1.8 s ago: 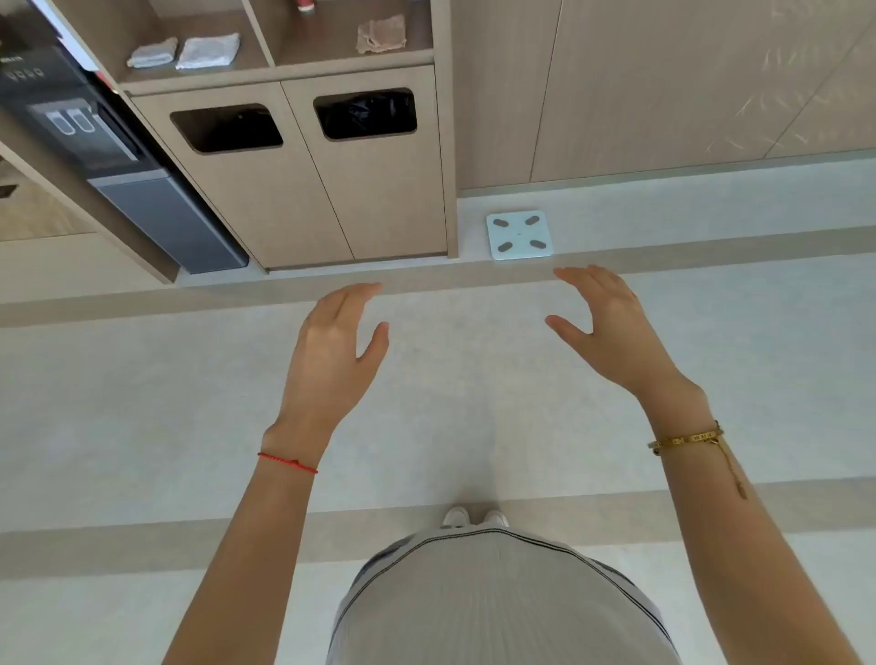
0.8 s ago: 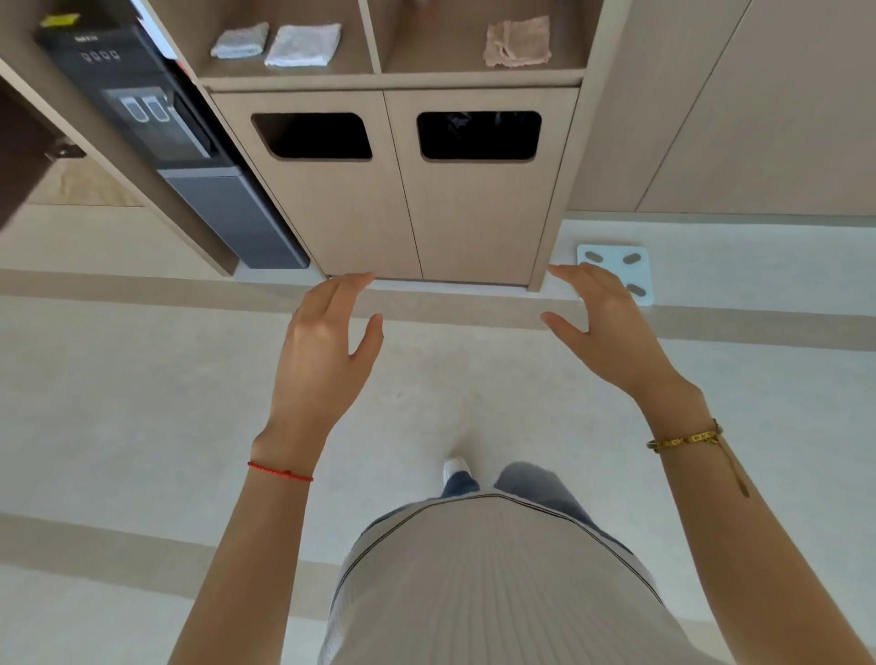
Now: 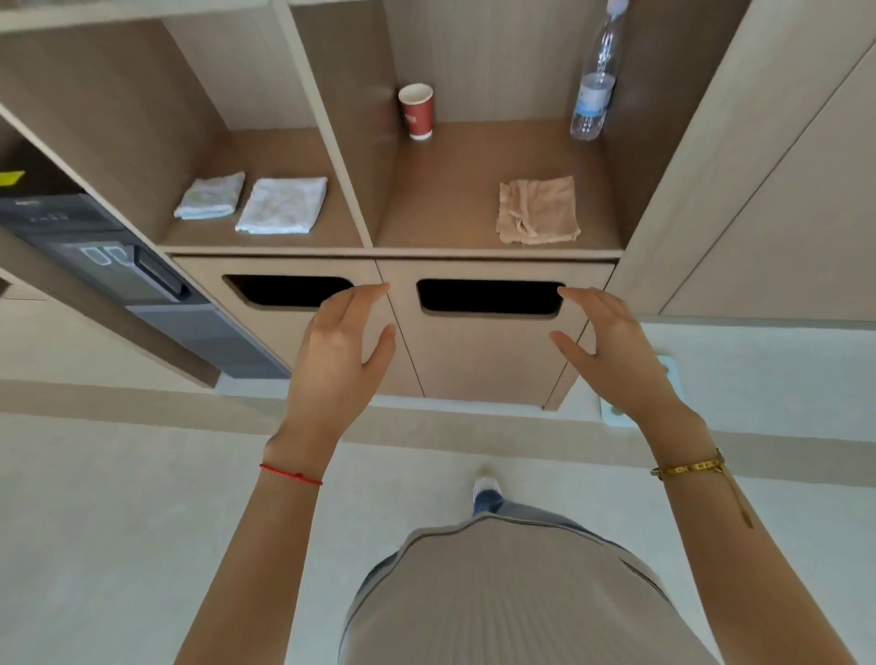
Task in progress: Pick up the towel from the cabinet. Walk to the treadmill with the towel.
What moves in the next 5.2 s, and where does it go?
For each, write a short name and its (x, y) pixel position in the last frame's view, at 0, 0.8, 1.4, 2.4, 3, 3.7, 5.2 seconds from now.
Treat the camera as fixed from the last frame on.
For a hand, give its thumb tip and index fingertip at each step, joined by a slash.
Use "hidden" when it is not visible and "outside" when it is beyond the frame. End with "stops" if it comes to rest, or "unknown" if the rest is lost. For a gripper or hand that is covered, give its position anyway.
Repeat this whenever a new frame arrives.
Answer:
tan towel: (538, 210) (538, 210) (533, 213) (556, 209) (561, 305) outside hidden
left hand: (384, 327)/(379, 288) (459, 198)/(459, 182) (471, 228)/(469, 212) (476, 233)/(480, 220) (485, 263)/(502, 251) (627, 491)/(663, 498) unknown
right hand: (558, 335)/(563, 293) (558, 215)/(569, 196) (542, 220)/(571, 206) (561, 214)/(582, 180) (570, 319)/(614, 297) outside unknown

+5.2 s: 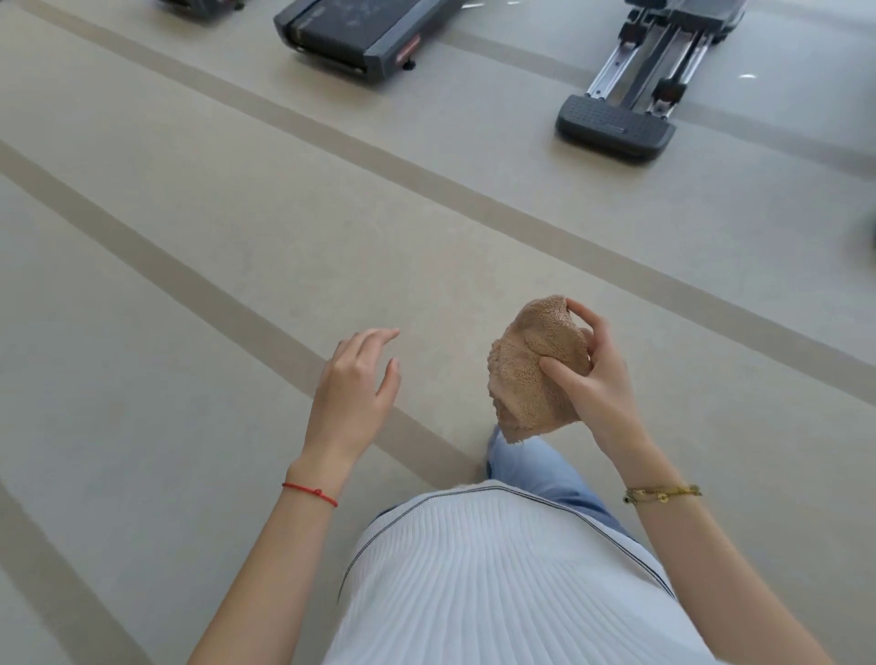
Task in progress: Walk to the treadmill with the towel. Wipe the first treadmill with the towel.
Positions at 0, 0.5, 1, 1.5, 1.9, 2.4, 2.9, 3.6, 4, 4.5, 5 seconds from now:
tan towel: (537, 367) (552, 121) (510, 15) outside outside outside outside outside outside (356, 11) (342, 8)
left hand: (389, 361)/(392, 333) (440, 127)/(440, 111) (428, 19)/(427, 10) outside outside outside outside outside outside (345, 27)/(339, 27) (342, 30)/(334, 26)
right hand: (545, 361)/(565, 304) (556, 118)/(570, 68) (513, 11)/outside outside outside outside outside outside outside (360, 9)/outside (341, 14)/(333, 12)

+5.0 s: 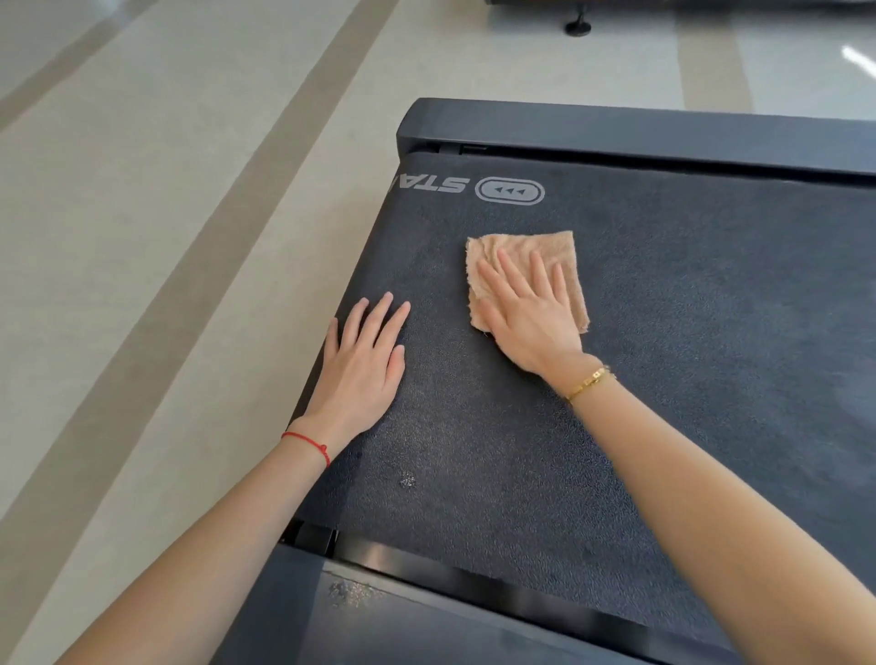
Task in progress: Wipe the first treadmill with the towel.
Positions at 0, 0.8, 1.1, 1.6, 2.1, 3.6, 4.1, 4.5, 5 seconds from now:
tan towel: (526, 281) (428, 194) (467, 192) (534, 192) (589, 276) (530, 257) (524, 184) (464, 200) (590, 333)
left hand: (396, 346)/(401, 303) (394, 345)/(400, 303) (396, 347)/(402, 305) (396, 345)/(401, 306) (396, 346)/(402, 306) (437, 315)/(438, 279) stops
right hand: (485, 298)/(484, 259) (400, 208)/(397, 175) (436, 205)/(441, 175) (500, 194)/(509, 167) (553, 289)/(560, 247) (498, 266)/(500, 228) (493, 186)/(498, 164) (436, 214)/(439, 179) (555, 355)/(554, 306)

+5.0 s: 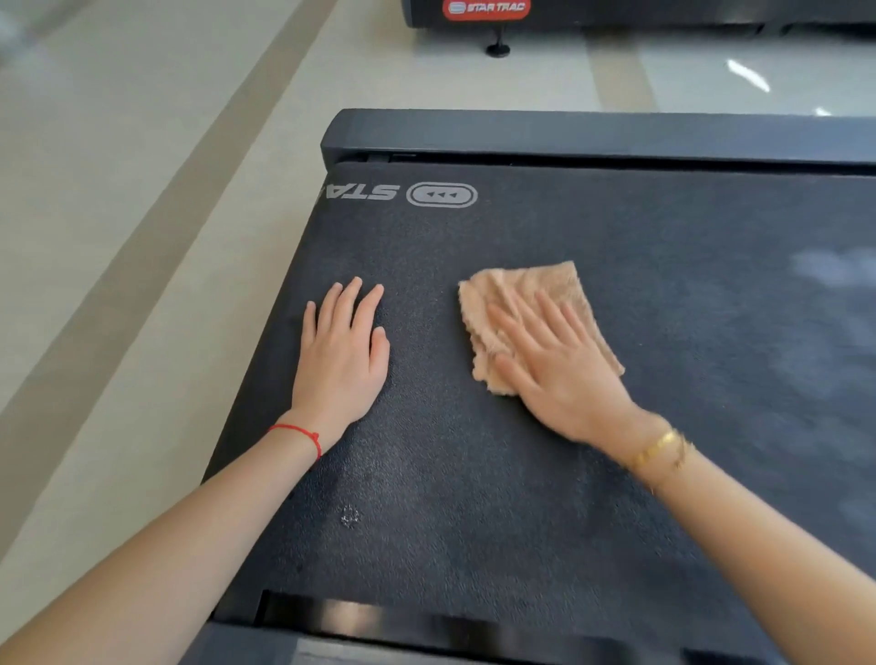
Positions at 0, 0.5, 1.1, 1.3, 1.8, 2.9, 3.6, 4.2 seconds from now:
tan towel: (534, 326) (563, 431) (462, 434) (352, 509) (304, 510) (324, 391) (387, 412) (387, 251)
left hand: (376, 328)/(374, 289) (374, 350)/(370, 308) (303, 422)/(314, 375) (222, 462)/(230, 415) (189, 509)/(199, 459) (201, 503)/(203, 462) (240, 462)/(236, 415) (296, 388)/(289, 344)
right hand: (501, 352)/(496, 302) (535, 465)/(518, 401) (438, 466)/(419, 408) (333, 562)/(301, 496) (284, 577)/(247, 514) (297, 427)/(277, 377) (351, 453)/(339, 392) (352, 268)/(353, 235)

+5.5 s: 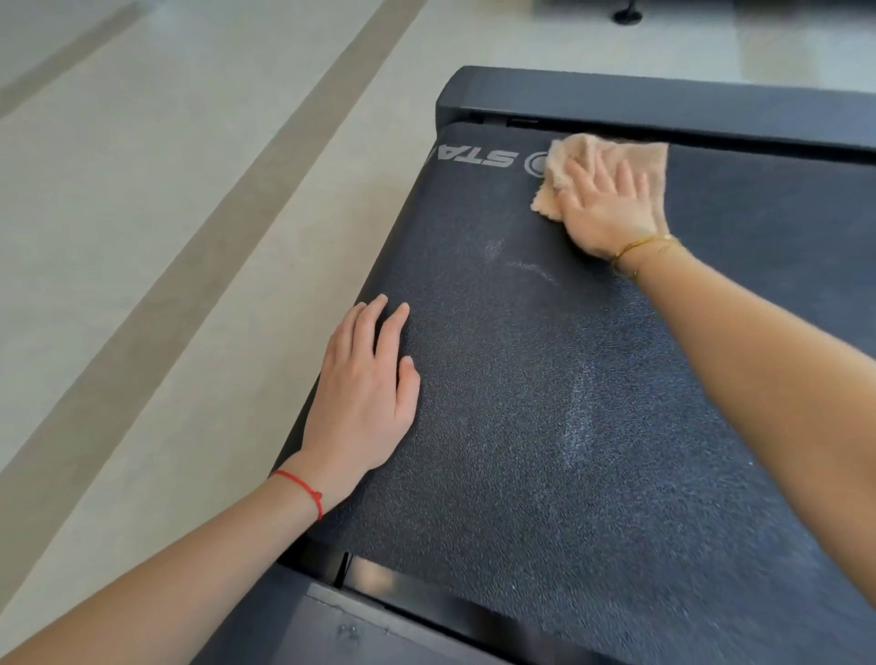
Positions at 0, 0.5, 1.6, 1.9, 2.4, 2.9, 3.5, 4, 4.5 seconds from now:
tan towel: (605, 184) (631, 295) (673, 523) (737, 477) (778, 256) (705, 202) (821, 254) outside (824, 449)
left hand: (405, 356)/(396, 309) (401, 357)/(395, 312) (498, 373)/(504, 322) (578, 361)/(584, 308) (597, 334)/(593, 286) stops
right hand: (561, 186)/(569, 163) (590, 307)/(588, 260) (636, 551)/(626, 467) (682, 502)/(674, 423) (735, 257)/(737, 221) (677, 212)/(671, 177) (778, 260)/(773, 220) (841, 397)/(833, 332) (786, 479)/(775, 395)

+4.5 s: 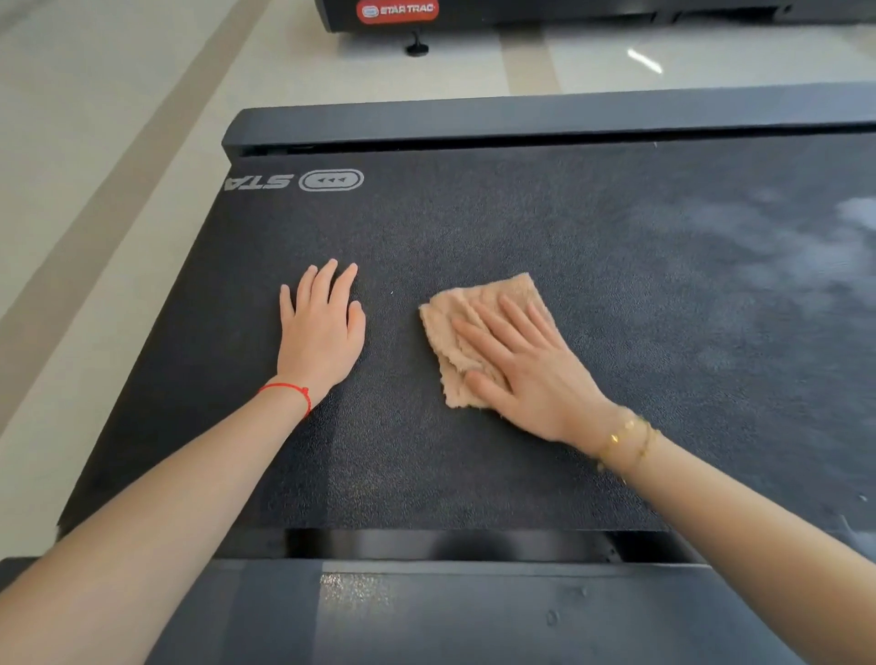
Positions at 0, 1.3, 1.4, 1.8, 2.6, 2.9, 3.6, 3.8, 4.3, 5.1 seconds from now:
tan towel: (494, 340) (531, 391) (570, 339) (484, 429) (634, 397) (627, 268) (542, 173) (553, 180) (604, 290) (659, 269)
left hand: (353, 302)/(347, 265) (351, 303)/(346, 268) (353, 303)/(347, 267) (351, 303)/(345, 268) (496, 297)/(492, 257) (498, 287)/(488, 250) stops
right hand: (472, 367)/(464, 312) (510, 425)/(500, 362) (532, 359)/(537, 310) (458, 474)/(444, 408) (602, 420)/(602, 362) (590, 277)/(595, 239) (514, 183)/(511, 157) (530, 191)/(525, 166) (583, 321)/(561, 276) (631, 287)/(628, 245)

